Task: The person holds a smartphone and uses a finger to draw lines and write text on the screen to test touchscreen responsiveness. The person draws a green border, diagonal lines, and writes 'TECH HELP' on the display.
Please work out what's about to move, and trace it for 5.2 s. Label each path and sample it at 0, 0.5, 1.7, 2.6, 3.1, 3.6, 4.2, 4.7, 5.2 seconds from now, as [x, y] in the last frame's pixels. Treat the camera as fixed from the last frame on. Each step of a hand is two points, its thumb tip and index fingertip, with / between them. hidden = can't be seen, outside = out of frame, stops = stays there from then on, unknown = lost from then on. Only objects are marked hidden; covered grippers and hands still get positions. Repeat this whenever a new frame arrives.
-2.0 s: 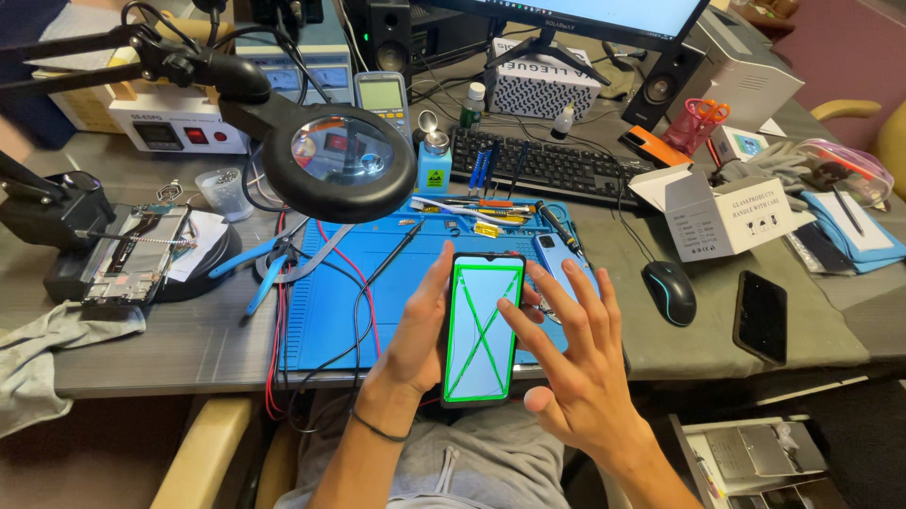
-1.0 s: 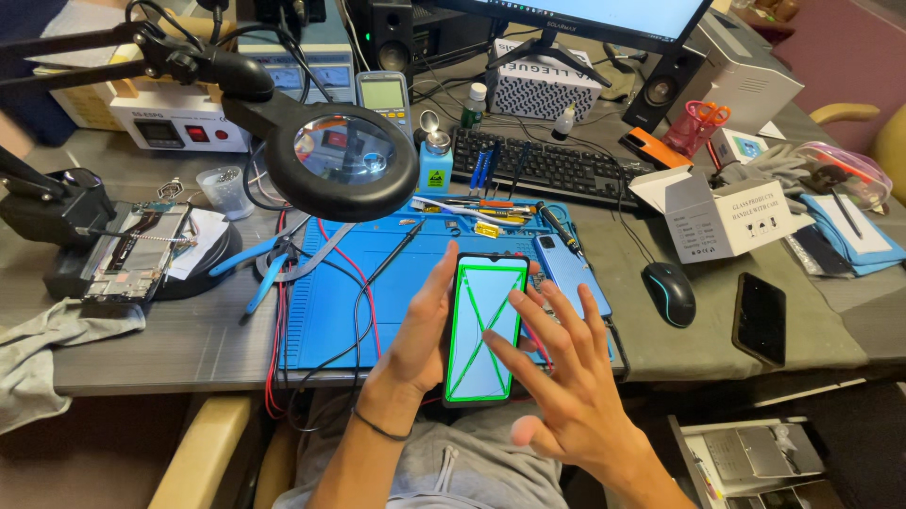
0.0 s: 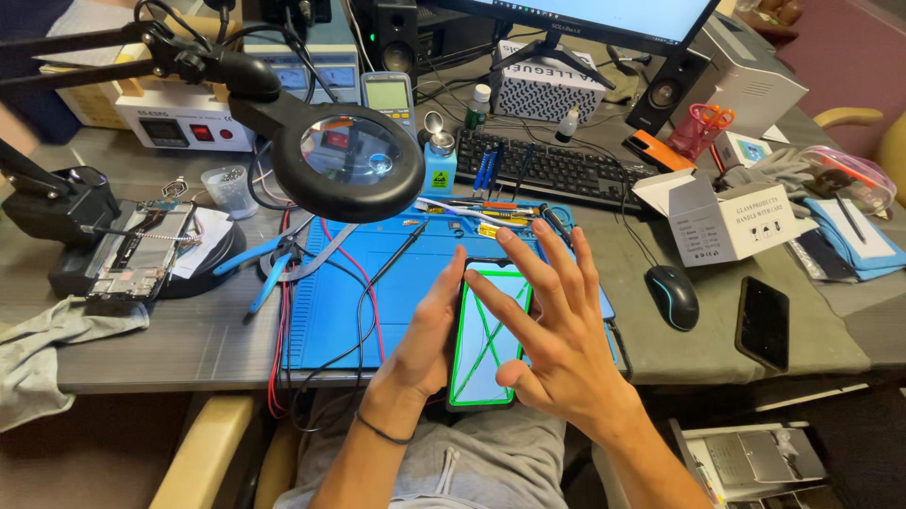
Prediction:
left hand: [465, 256]/[526, 258] [465, 262]/[540, 287] stops
right hand: [506, 393]/[468, 286] [508, 381]/[530, 345] [568, 386]/[531, 296] [600, 457]/[544, 355] [562, 503]/[519, 416] outside/[510, 427] [518, 484]/[517, 445] [525, 431]/[493, 389] [543, 363]/[503, 313]

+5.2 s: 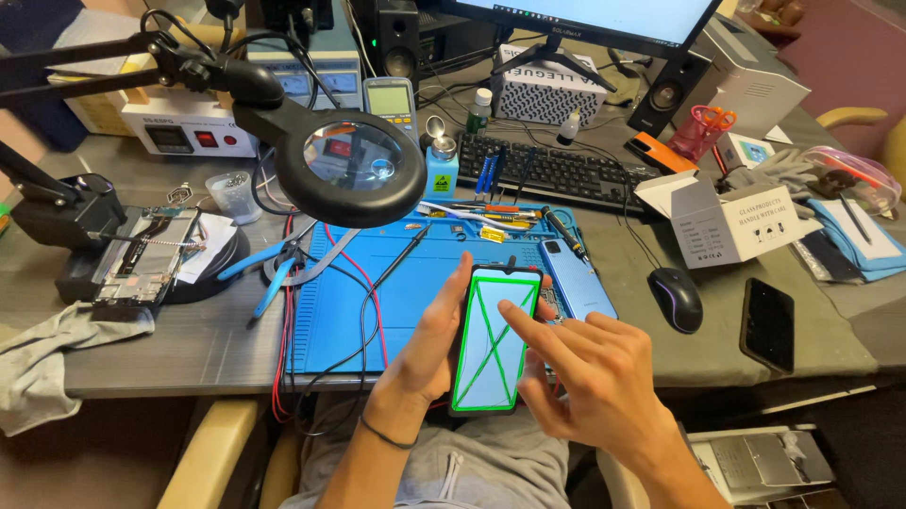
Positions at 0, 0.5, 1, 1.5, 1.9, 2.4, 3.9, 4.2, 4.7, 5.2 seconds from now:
right hand: [544, 365]/[504, 315] [524, 363]/[487, 307] [516, 373]/[482, 318] [535, 356]/[497, 301] [538, 358]/[498, 313] [529, 358]/[493, 313] [545, 358]/[515, 312] [536, 363]/[499, 315] [549, 354]/[520, 305] [554, 352]/[523, 307]

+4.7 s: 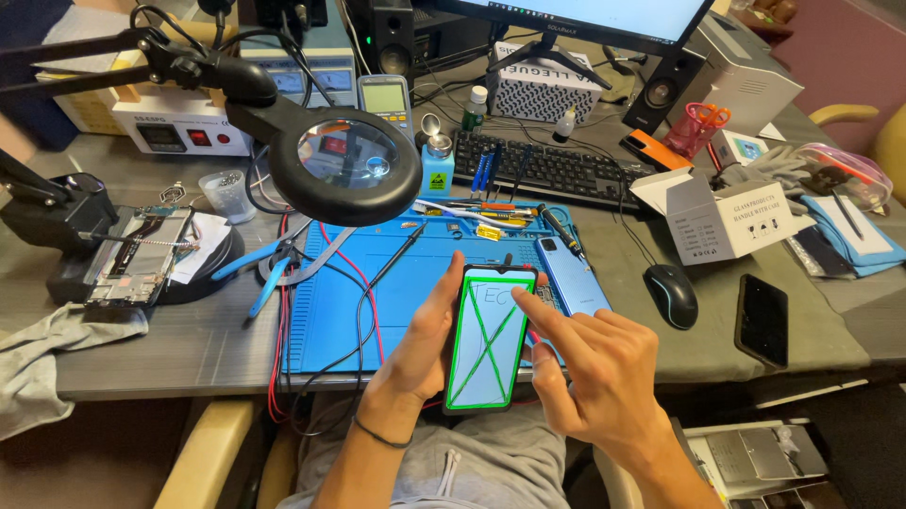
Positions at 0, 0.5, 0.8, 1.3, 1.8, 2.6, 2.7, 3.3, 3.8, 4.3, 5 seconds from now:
right hand: [547, 352]/[517, 303] [551, 350]/[520, 305] [544, 359]/[512, 313] [533, 398]/[504, 354] [533, 407]/[508, 372] [529, 412]/[505, 380] [526, 413]/[501, 381] [523, 384]/[490, 335] [514, 360]/[478, 311] [514, 351]/[476, 302] [528, 358]/[491, 310]

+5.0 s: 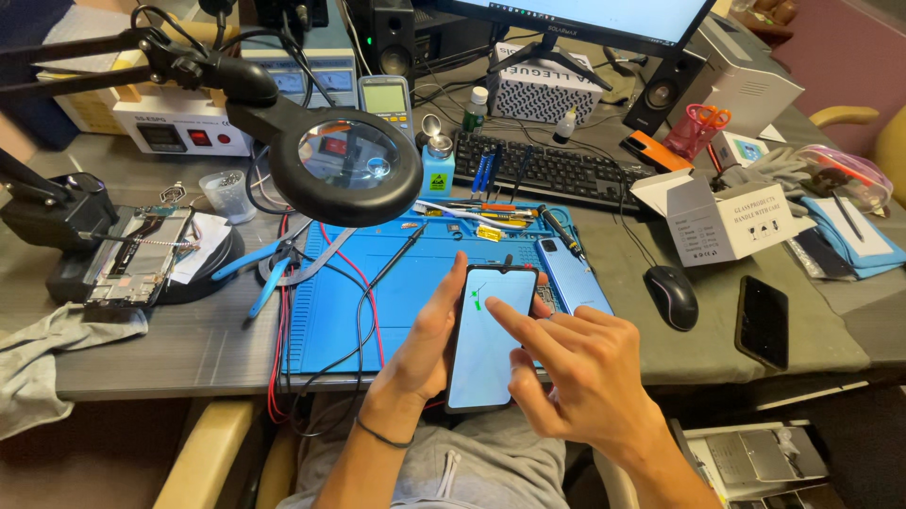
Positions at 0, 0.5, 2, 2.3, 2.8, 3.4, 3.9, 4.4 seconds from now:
right hand: [529, 359]/[491, 311] [529, 358]/[496, 315] [543, 350]/[515, 300] [545, 350]/[517, 304] [544, 350]/[513, 305] [528, 415]/[497, 366] [505, 390]/[469, 337] [506, 387]/[468, 340]

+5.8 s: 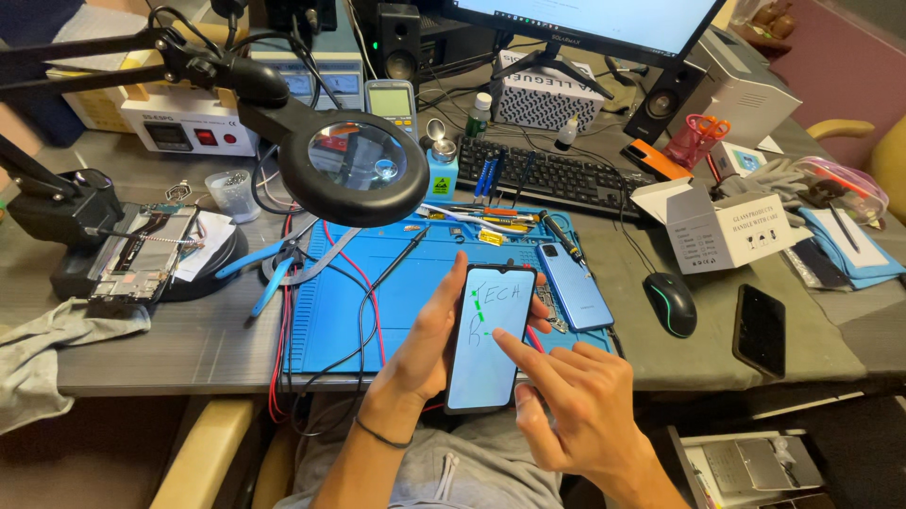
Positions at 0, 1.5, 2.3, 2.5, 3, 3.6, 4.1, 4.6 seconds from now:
right hand: [530, 394]/[498, 344] [521, 417]/[488, 372] [528, 417]/[491, 371] [525, 415]/[491, 370] [536, 412]/[505, 362] [543, 425]/[516, 396] [542, 412]/[515, 366] [557, 416]/[527, 375]

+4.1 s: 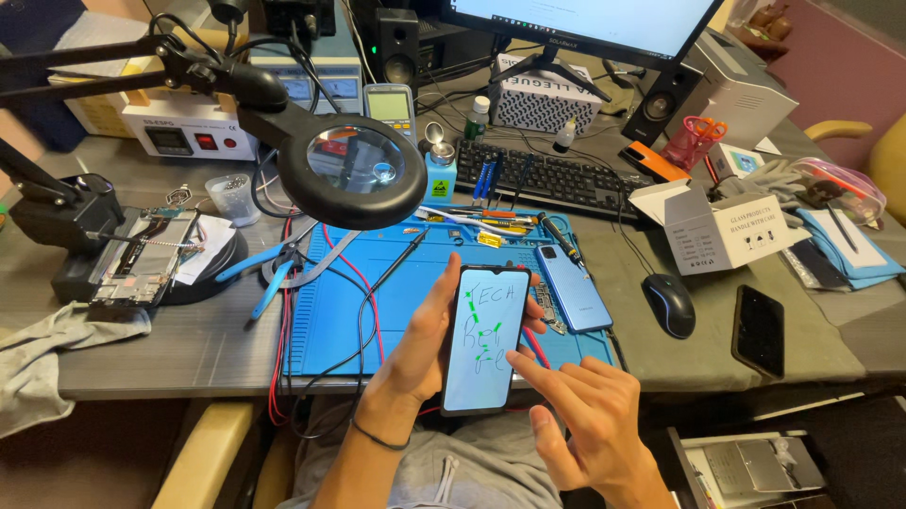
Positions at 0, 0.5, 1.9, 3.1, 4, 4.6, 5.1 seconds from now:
right hand: [540, 413]/[513, 368] [554, 418]/[525, 377] [502, 423]/[474, 373] [545, 400]/[515, 357] [527, 378]/[506, 330] [522, 375]/[502, 333] [536, 426]/[516, 389]

